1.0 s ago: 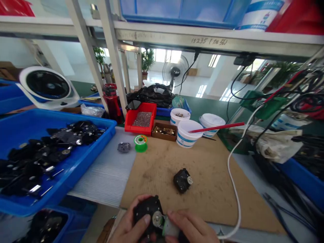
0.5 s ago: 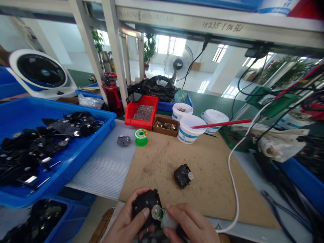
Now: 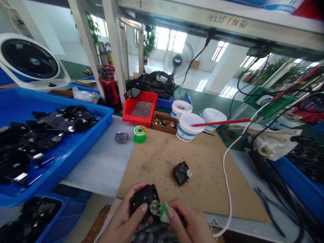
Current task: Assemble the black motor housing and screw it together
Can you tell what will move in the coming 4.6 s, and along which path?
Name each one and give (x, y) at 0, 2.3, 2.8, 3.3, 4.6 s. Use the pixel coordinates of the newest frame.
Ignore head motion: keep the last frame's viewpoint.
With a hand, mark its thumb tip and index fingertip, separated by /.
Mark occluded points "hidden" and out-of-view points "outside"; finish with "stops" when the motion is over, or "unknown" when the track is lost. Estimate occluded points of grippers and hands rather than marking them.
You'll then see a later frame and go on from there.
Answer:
black motor housing with metal disc: (145, 202) hidden (143, 166) stops
black motor housing with metal disc: (181, 173) (180, 171) (166, 186) (146, 208) (146, 206)
green-tipped test probe with white cable: (165, 213) (189, 171) (177, 210) (170, 219) (169, 218)
right hand: (167, 209)/(164, 218) (191, 179)/(187, 175) (183, 222)/(170, 197) (171, 230)/(166, 206) (170, 227)/(167, 204)

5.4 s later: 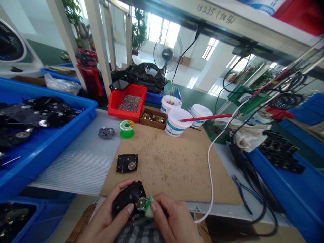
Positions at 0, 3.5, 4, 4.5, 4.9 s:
black motor housing with metal disc: (128, 163) (128, 163) (126, 176) (130, 190) (133, 202)
green-tipped test probe with white cable: (150, 207) hidden (159, 185) (157, 210) (156, 212)

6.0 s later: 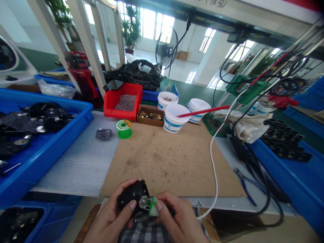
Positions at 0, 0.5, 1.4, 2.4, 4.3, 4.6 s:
green-tipped test probe with white cable: (153, 207) (153, 206) (150, 202) (150, 200) (181, 151) (181, 151)
black electric screwdriver: (252, 163) (252, 163) (252, 163) (252, 163) (252, 163) (264, 173)
right hand: (157, 203)/(152, 210) (155, 201)/(152, 211) (154, 198)/(151, 204) (153, 196)/(150, 202) (239, 166)/(238, 159) (258, 165)/(265, 161)

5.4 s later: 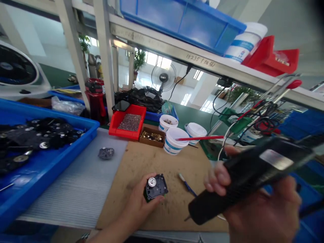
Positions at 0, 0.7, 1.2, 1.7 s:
black electric screwdriver: (248, 175) (181, 146) (186, 149) (185, 149)
left hand: (160, 196)/(157, 176) (163, 199)/(159, 181) stops
right hand: (284, 173)/(233, 152) (140, 159)/(145, 144) (134, 167)/(139, 155) (140, 163)/(144, 150)

